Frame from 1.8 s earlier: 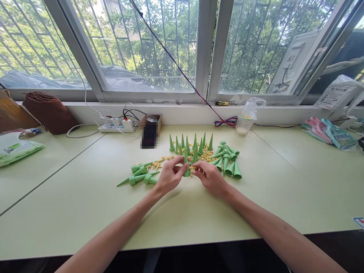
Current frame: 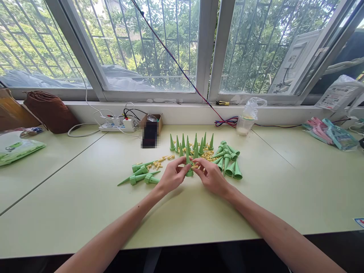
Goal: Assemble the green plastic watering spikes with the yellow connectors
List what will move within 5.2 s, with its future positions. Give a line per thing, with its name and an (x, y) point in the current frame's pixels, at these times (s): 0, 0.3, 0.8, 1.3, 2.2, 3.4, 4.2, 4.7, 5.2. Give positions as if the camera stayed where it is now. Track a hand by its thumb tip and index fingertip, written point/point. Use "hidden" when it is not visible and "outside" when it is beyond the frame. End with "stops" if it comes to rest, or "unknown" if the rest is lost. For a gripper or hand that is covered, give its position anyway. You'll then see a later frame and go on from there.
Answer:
left hand: (192, 165)/(193, 161) (193, 166)/(195, 164) (193, 168)/(194, 167) (193, 168)/(193, 167) (190, 162)/(192, 161) (193, 166)/(191, 167) (196, 171)/(196, 169) (196, 171)/(196, 167) (195, 172)/(199, 166)
right hand: (194, 169)/(191, 163) (195, 170)/(192, 170) (196, 171)/(197, 177) (197, 169)/(198, 177) (194, 170)/(193, 167) (195, 170)/(196, 173) (197, 167)/(204, 176) (195, 168)/(202, 176) (195, 175)/(202, 178)

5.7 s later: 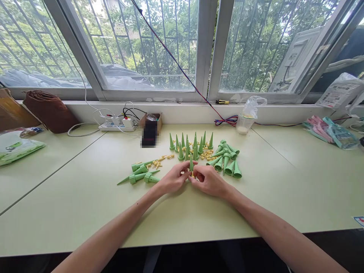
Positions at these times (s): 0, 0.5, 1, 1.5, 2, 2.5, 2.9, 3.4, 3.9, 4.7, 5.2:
green plastic watering spike: (192, 168) (191, 168) (190, 167) (181, 162) (182, 165) (181, 166) stops
small yellow connector: hidden hidden hidden hidden hidden hidden (191, 172) (195, 164) stops
left hand: (194, 171)/(199, 165) (194, 172)/(200, 166) (192, 170)/(198, 165) (186, 166)/(187, 164) (183, 173)/(187, 166) (183, 172)/(186, 166) (183, 173)/(187, 166) (183, 156)/(183, 155) (178, 156)/(175, 154) (180, 152)/(176, 163) (187, 165)/(181, 171)
right hand: (192, 178)/(201, 180) (191, 178)/(200, 180) (188, 177)/(197, 179) (195, 167)/(198, 173) (193, 163)/(196, 170) (192, 171)/(191, 171) (192, 173)/(194, 175) (196, 166)/(198, 169) (194, 163)/(196, 166) stops

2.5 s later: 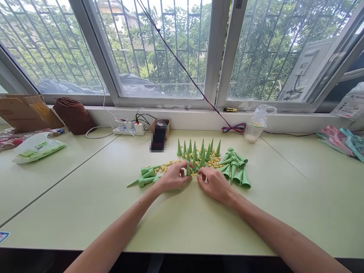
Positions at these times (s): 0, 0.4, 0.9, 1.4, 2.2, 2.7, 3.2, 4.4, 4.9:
small yellow connector: hidden (198, 178) (202, 170) (202, 169) (202, 169) (203, 169) (203, 168) (201, 169) (197, 172)
left hand: (190, 178)/(194, 172) (191, 179)/(194, 172) (191, 161)/(191, 161) (186, 161)/(183, 159) (188, 158)/(184, 169) (195, 171)/(188, 177) (194, 165)/(193, 172) (193, 164)/(185, 173) (194, 165)/(184, 173)
right hand: (199, 178)/(198, 178) (199, 179)/(201, 181) (203, 172)/(205, 176) (202, 169)/(203, 173) (204, 169)/(203, 171) (204, 169)/(204, 173) (203, 169)/(203, 172) (203, 170)/(201, 172) (201, 172)/(200, 174)

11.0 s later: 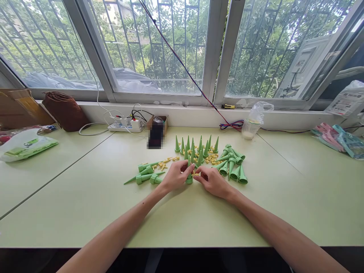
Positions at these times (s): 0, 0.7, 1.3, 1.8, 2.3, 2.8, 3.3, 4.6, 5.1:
left hand: (196, 165)/(190, 174) (196, 170)/(195, 172) (195, 176)/(196, 173) (198, 176)/(195, 174) (197, 174)/(193, 173) (197, 174)/(192, 174) (199, 173)/(193, 172) stops
right hand: (194, 177)/(195, 178) (195, 175)/(198, 180) (197, 172)/(202, 182) (196, 175)/(197, 177) (198, 172)/(197, 175) (198, 173)/(198, 175) (199, 171)/(199, 174) (198, 170)/(200, 177) (198, 171)/(201, 177)

